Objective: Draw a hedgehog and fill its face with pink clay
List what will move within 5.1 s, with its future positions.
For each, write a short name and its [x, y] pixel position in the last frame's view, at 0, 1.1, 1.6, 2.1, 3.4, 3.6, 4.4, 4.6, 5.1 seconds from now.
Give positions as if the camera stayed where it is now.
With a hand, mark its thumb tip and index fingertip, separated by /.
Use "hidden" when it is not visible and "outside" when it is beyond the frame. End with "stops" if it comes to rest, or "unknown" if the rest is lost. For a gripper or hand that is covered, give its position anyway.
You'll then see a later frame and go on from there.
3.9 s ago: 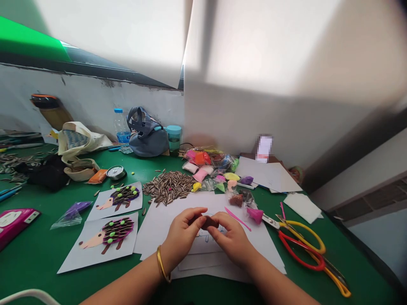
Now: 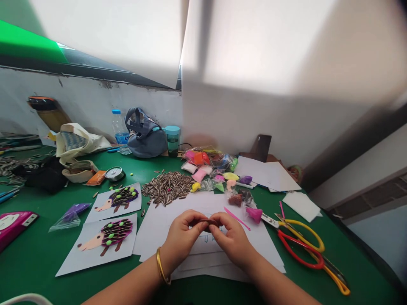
right hand: [211, 227]/[208, 225] [210, 230]/[209, 233] [212, 229]/[210, 233] [213, 229]/[212, 234] [211, 230]/[211, 234] [210, 228]/[208, 232] [211, 230]/[212, 237] [208, 231]/[208, 231] [211, 229]/[210, 233]

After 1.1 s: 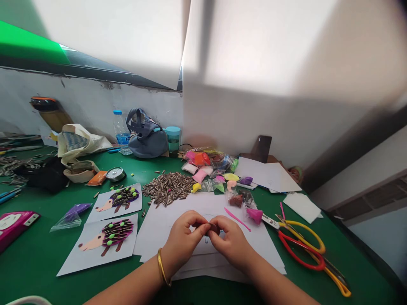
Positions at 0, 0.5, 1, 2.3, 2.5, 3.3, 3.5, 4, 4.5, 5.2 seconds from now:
left hand: [209, 225]/[209, 228] [209, 223]/[208, 226] [209, 225]/[210, 226] [209, 226]/[211, 227] [207, 224]/[209, 221] [209, 225]/[209, 225] [208, 222]/[207, 223] [208, 222]/[210, 224] [208, 222]/[209, 219] [209, 223]/[208, 227]

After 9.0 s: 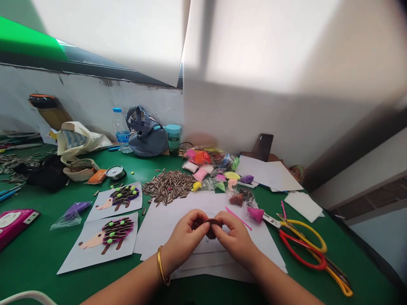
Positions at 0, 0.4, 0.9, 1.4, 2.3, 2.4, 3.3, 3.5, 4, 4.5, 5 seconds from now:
right hand: [212, 225]/[213, 233] [213, 224]/[211, 231] [208, 229]/[208, 227] [212, 230]/[212, 234] [211, 228]/[208, 229] [211, 229]/[207, 232] [208, 232]/[206, 238] [208, 231]/[204, 237] [209, 229]/[208, 236] [213, 221]/[209, 220] [214, 222]/[211, 211]

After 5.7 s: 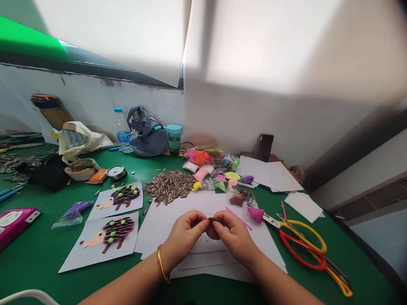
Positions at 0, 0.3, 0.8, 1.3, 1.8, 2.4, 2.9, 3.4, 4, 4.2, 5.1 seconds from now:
brown clay piece: [212, 229] [212, 232] [210, 232] [207, 229] [211, 223] [209, 223] [216, 210] [210, 224] stops
left hand: [212, 221]/[210, 225] [211, 223]/[209, 221] [210, 222]/[208, 225] [207, 217]/[208, 218] [210, 222]/[207, 216] [212, 226]/[210, 223] [200, 211]/[202, 206] [196, 243]/[203, 215] [197, 243]/[204, 222] [198, 244]/[207, 225] [203, 222]/[203, 226]
right hand: [213, 223]/[212, 226] [213, 225]/[211, 229] [211, 228]/[208, 230] [212, 227]/[209, 229] [210, 227]/[210, 226] [213, 225]/[211, 226] [220, 212]/[216, 210] [215, 223]/[209, 220] [215, 224]/[208, 221] [213, 224]/[207, 222] [208, 226]/[207, 214]

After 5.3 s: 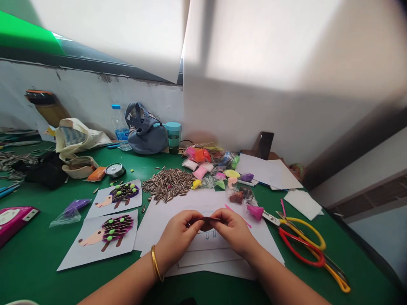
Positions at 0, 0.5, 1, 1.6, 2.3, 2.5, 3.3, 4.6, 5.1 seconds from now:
brown clay piece: [207, 224] [204, 225] [205, 230] [202, 240] [203, 232] [206, 229] stops
left hand: [204, 223]/[205, 220] [201, 219]/[203, 224] [207, 228]/[208, 220] [207, 225]/[204, 230] [208, 225]/[205, 216] [208, 223]/[203, 224] stops
right hand: [208, 221]/[209, 223] [205, 232]/[202, 219] [201, 231]/[204, 242] [206, 244]/[206, 252] [206, 226]/[208, 230] [212, 219]/[211, 227] [208, 224]/[207, 223] [209, 223]/[204, 214] [206, 227]/[207, 226]

